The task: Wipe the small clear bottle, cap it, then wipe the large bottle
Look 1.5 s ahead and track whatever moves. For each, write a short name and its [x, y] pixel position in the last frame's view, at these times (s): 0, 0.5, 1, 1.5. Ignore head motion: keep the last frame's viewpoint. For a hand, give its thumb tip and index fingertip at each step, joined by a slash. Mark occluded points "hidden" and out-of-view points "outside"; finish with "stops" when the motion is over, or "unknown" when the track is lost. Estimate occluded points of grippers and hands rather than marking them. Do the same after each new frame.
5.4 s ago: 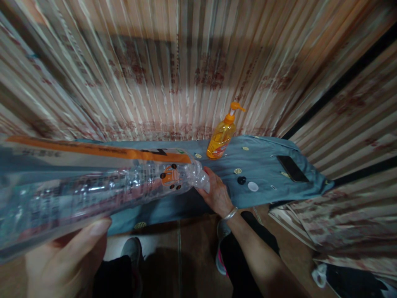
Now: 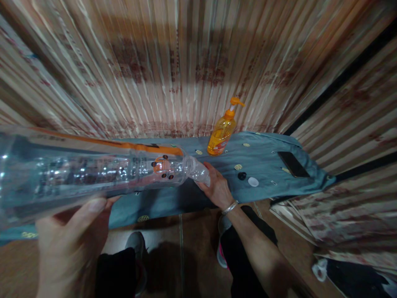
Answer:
left hand: [113, 189]/[67, 162] [107, 188]/[59, 165] [104, 190]/[48, 168] [104, 191]/[78, 186]

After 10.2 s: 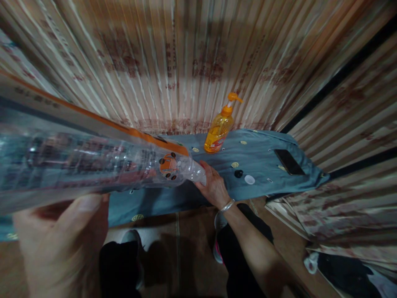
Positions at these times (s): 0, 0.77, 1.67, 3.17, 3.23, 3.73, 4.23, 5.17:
large clear bottle with orange label: hidden [79, 140] [69, 131] [60, 123] [61, 124] [51, 138] [124, 157] [151, 164]

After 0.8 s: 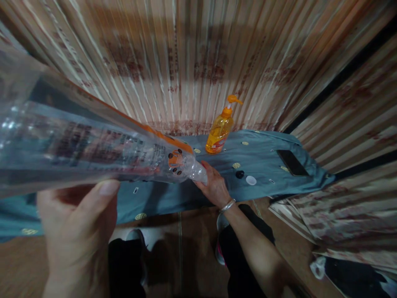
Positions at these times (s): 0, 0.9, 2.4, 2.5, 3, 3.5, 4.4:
large clear bottle with orange label: [90, 142] [83, 134] [76, 128] [76, 129] [68, 141] [128, 157] [153, 165]
left hand: [121, 172]/[80, 147] [132, 173]/[110, 165] [130, 168]/[122, 156] [130, 169]/[123, 158] [124, 172]/[115, 164] unknown

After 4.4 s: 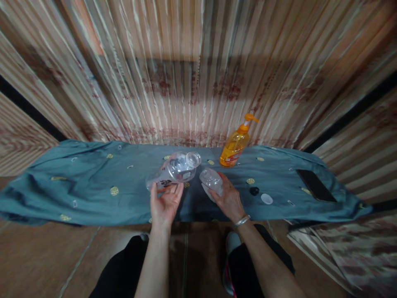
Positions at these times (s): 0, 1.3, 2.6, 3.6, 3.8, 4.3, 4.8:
large clear bottle with orange label: [173, 171] [159, 166] stops
small clear bottle with pink label: [212, 181] [214, 181] [208, 177] [199, 182] [202, 182] [199, 178] [205, 177]
white tissue: [207, 191] [207, 191] [218, 192] [213, 180] [209, 171] [209, 168] [216, 169]
left hand: [156, 183]/[169, 177] [158, 182]/[170, 173] [216, 182]/[202, 168] [208, 191]/[197, 173] [210, 192]/[200, 173] [211, 187]/[199, 173] [209, 189]/[200, 167]
right hand: [210, 188]/[217, 173] [210, 186]/[219, 173] [212, 198]/[221, 172] [213, 179]/[211, 181] [212, 173]/[208, 172] [209, 185]/[207, 169] [217, 183]/[216, 166]

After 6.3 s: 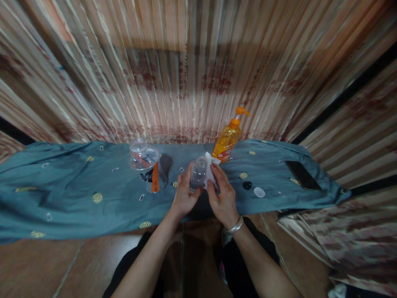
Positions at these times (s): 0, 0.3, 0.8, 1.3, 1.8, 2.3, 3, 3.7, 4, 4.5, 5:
white tissue: [211, 167] [206, 168] [206, 188] [219, 174] [217, 188] [215, 179] [214, 189] stops
black bottle cap: [247, 185] [247, 185] [247, 185] [247, 185] [247, 185] [247, 185] [243, 183] [209, 161] [203, 165] stops
left hand: [199, 187]/[191, 164] [198, 187]/[189, 164] [201, 185]/[188, 167] [202, 190]/[199, 171] [204, 190]/[196, 175] [202, 189]/[195, 174] [203, 188]/[193, 170] [205, 187]/[197, 170] stops
right hand: [210, 182]/[209, 165] [206, 189]/[202, 171] [206, 187]/[204, 176] [217, 172]/[212, 165] [215, 182]/[209, 178] [212, 187]/[206, 183] [244, 187]/[239, 180] [212, 167]/[205, 159] [211, 168]/[201, 166] [205, 169]/[205, 164] [203, 169]/[205, 163]

